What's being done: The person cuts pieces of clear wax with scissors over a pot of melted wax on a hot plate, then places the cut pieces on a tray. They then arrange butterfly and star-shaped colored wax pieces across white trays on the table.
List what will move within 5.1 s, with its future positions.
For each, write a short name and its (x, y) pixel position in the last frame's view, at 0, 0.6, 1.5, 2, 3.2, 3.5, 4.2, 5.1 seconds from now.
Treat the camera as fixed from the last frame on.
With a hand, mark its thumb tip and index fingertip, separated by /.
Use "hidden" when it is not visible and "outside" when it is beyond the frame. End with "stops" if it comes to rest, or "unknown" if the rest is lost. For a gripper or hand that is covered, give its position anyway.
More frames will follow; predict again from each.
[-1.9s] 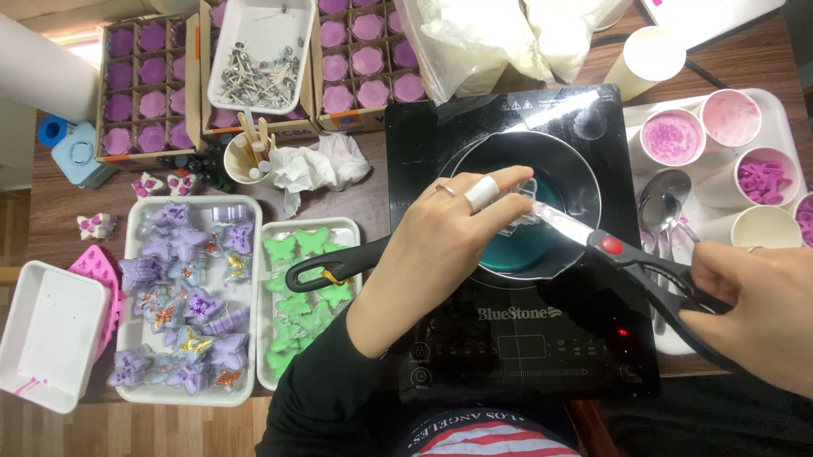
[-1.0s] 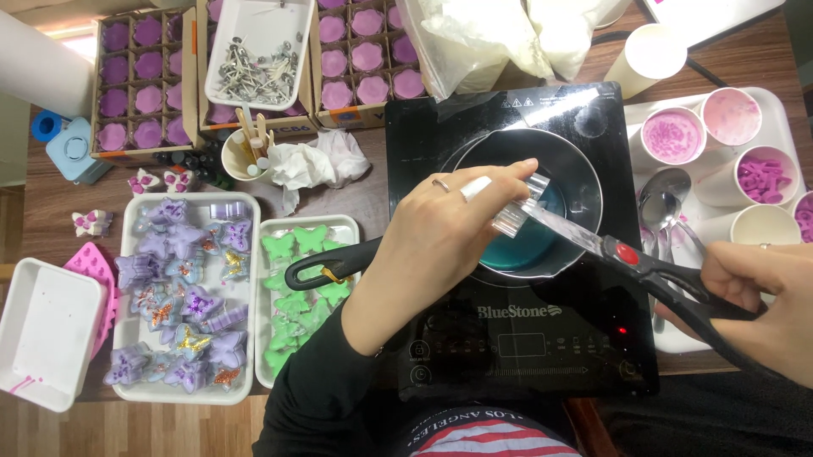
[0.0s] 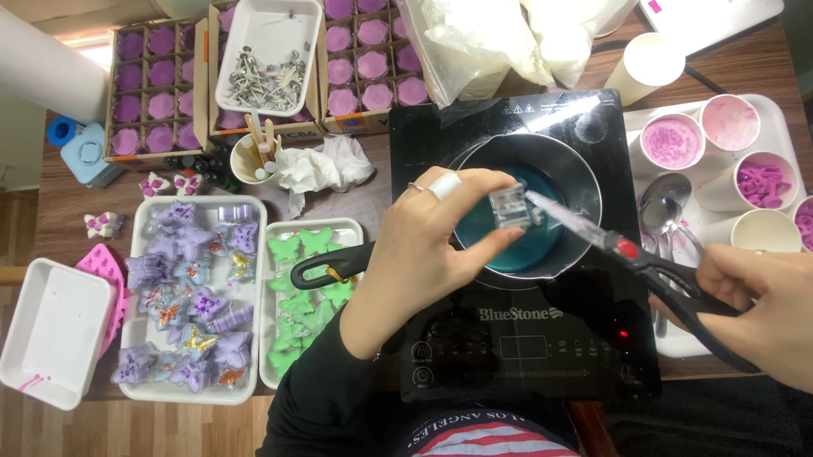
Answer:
black-handled scissors: (642, 258) (623, 261) (485, 336) (486, 310) (450, 308) stops
clear butterfly mold: (511, 208) (503, 228) (387, 327) (417, 324) (414, 313) stops
bunch of clear butterfly molds: (302, 317) (302, 317) (302, 317) (302, 317) (302, 317) (302, 317) (324, 334) (440, 361)
left hand: (516, 230)/(508, 183) (503, 257)/(487, 209) (386, 354)/(360, 325) (413, 346)/(395, 316) (316, 363)/(268, 321) (327, 369)/(299, 320) (317, 358)/(302, 316) (402, 394)/(399, 351)
right hand: (661, 312)/(704, 309) (619, 324)/(623, 307) (495, 366)/(523, 351) (515, 342)/(531, 322) (477, 350)/(490, 322) (337, 377)/(320, 336) (339, 354)/(320, 317) (438, 388)/(437, 347)

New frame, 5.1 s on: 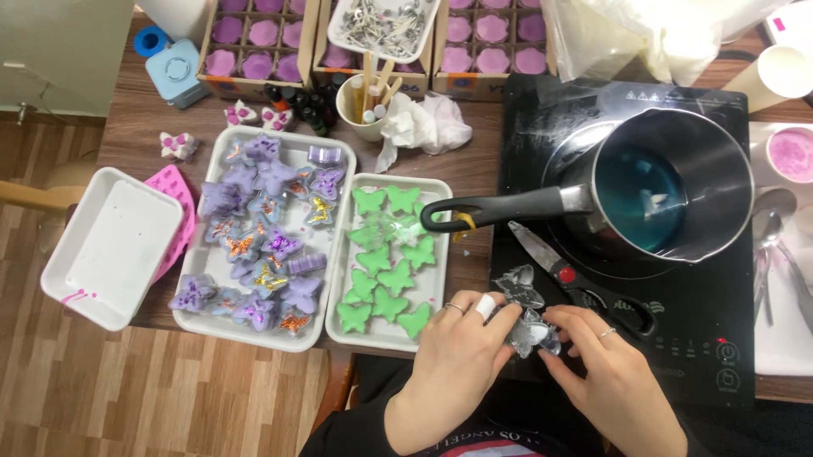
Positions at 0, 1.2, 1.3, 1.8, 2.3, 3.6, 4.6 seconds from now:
bunch of clear butterfly molds: (532, 334) (527, 326) (508, 322) (549, 329) stops
bunch of clear butterfly molds: (391, 230) (391, 230) (391, 230) (391, 230) (390, 226) (555, 288) (554, 292)
handful of green wax butterflies: (400, 305) (400, 305) (400, 305) (400, 305) (400, 305) (400, 305) (381, 311)
left hand: (509, 354)/(518, 308) (504, 332)/(501, 294) (464, 305)/(455, 273) (381, 251)/(349, 202) (372, 236)/(351, 206) (526, 324)/(514, 273) (359, 336)/(338, 284)
right hand: (541, 357)/(546, 315) (533, 313)/(532, 291) (495, 317)/(492, 288) (397, 296)/(396, 255) (393, 281)/(399, 244) (571, 321)/(576, 313) (401, 348)/(385, 301)

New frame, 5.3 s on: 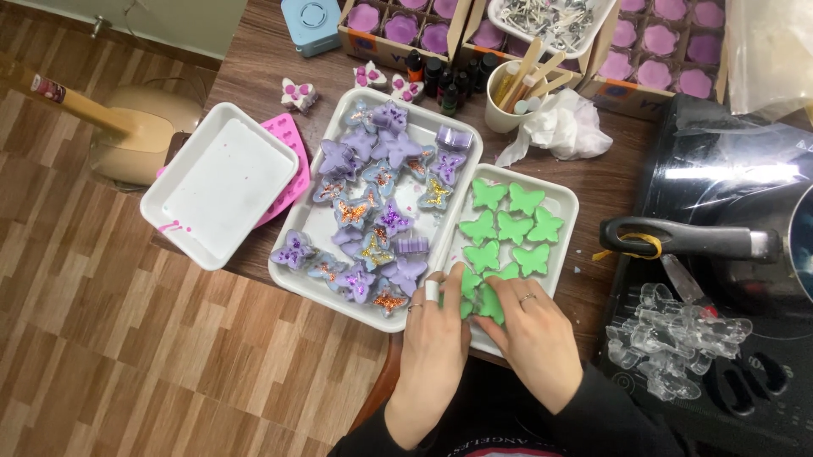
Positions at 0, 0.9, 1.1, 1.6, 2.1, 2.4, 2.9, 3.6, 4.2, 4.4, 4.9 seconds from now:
small handful of green wax butterflies: (466, 292) (481, 260) (487, 258) (498, 262) (500, 274) (499, 275) (500, 285) (260, 286) (205, 178) (211, 175) (213, 196)
handful of green wax butterflies: (493, 300) (518, 290) (520, 278) (522, 274) (521, 280) (519, 285) (528, 293) (333, 263) (248, 169) (241, 167) (248, 161)
left hand: (457, 326)/(454, 264) (465, 297)/(483, 239) (481, 291)/(488, 234) (487, 282)/(481, 243) (486, 288)/(488, 258) (483, 291)/(482, 255) (478, 301)/(485, 269) (267, 308)/(223, 270) (214, 190)/(174, 173) (223, 187)/(176, 165) (200, 242)/(159, 236)
right hand: (477, 321)/(492, 282) (517, 321)/(518, 266) (520, 298)/(522, 246) (515, 305)/(516, 247) (520, 311)/(516, 259) (518, 312)/(515, 264) (519, 319)/(515, 272) (322, 312)/(284, 250) (249, 191)/(225, 158) (246, 196)/(201, 149) (292, 117)/(287, 100)

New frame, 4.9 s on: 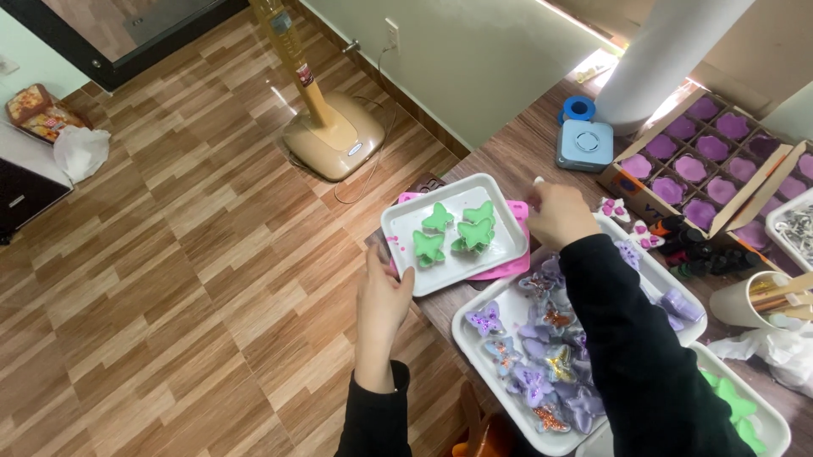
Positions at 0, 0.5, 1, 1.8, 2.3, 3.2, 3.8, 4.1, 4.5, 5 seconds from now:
large handful of green wax butterflies: (734, 406) (734, 406) (734, 406) (734, 406) (734, 406) (723, 399) (716, 393) (710, 390) (706, 389) (741, 403)
pink silicone mold: (516, 248) (517, 240) (510, 200) (505, 193) (509, 194) (527, 209) stops
left hand: (410, 272)/(374, 245) (399, 270)/(391, 247) (406, 269)/(399, 254) (416, 283)/(404, 266) (407, 280)/(372, 262) (685, 434)/(707, 391) (680, 423)/(713, 361) (675, 412)/(703, 360) (681, 408)/(695, 358) (703, 418)/(723, 373)
right hand: (532, 218)/(530, 201) (534, 214)/(531, 201) (525, 207)/(518, 193) (522, 214)/(508, 202) (537, 222)/(545, 200) (685, 440)/(743, 374) (694, 428)/(728, 384) (695, 432)/(723, 386) (700, 431)/(721, 390) (725, 438)/(749, 396)

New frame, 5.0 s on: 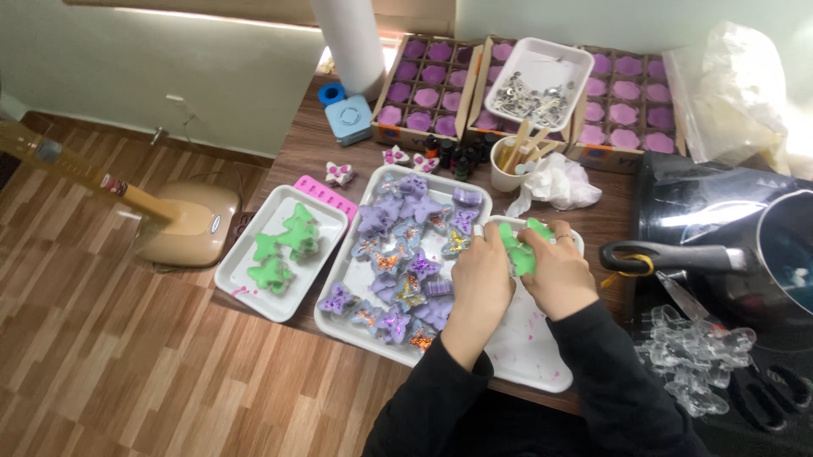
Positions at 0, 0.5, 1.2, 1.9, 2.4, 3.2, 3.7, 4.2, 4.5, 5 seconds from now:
large handful of green wax butterflies: (521, 246) (354, 259) (275, 265) (274, 254) (277, 258) (287, 264) stops
blue wax butterfly with copper glitter: (387, 260) (387, 260) (387, 260) (387, 260) (387, 260) (387, 260) (387, 260) (394, 268) (399, 284) (412, 281)
left hand: (502, 274)/(492, 233) (347, 295)/(306, 252) (279, 298)/(231, 281) (281, 286)/(215, 256) (281, 286)/(219, 261) (307, 297)/(257, 268) (343, 296)/(330, 267) (341, 334)/(353, 297) (340, 329)/(350, 301) (341, 315)/(355, 303)
right hand: (527, 278)/(521, 238) (375, 285)/(343, 244) (291, 280)/(261, 257) (284, 273)/(255, 241) (281, 270)/(258, 243) (328, 260)/(308, 225) (383, 287)/(371, 254) (389, 281)/(380, 249) (394, 298)/(386, 266) (410, 297)/(404, 267)

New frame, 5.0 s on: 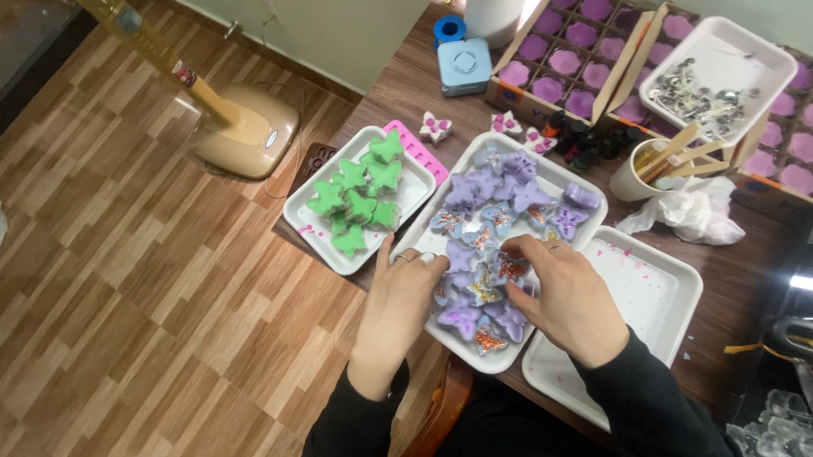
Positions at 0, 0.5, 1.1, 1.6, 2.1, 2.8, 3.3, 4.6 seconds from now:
blue wax butterfly with copper glitter: (512, 269) (606, 295) (615, 318) (625, 327) stops
blue wax butterfly with orange glitter: (443, 291) (577, 314) (610, 337) (605, 336) stops
blue wax butterfly with gold glitter: (484, 288) (484, 288) (484, 288) (484, 288) (484, 288) (495, 290) (564, 323) (601, 341)
blue wax butterfly with red-orange glitter: (489, 339) (489, 339) (489, 339) (489, 339) (489, 339) (489, 348) (487, 341) (580, 382)
left hand: (419, 281)/(437, 273) (571, 327)/(566, 303) (598, 336)/(601, 328) (484, 331)/(465, 279) (476, 317)/(464, 270) (494, 367)/(487, 315) (497, 357)/(480, 303) (588, 369)/(594, 353)
right hand: (509, 287)/(509, 251) (614, 312)/(621, 284) (631, 332)/(641, 304) (521, 342)/(544, 273) (506, 309)/(522, 272) (494, 301)/(509, 255) (575, 341)/(589, 300) (633, 363)/(631, 325)

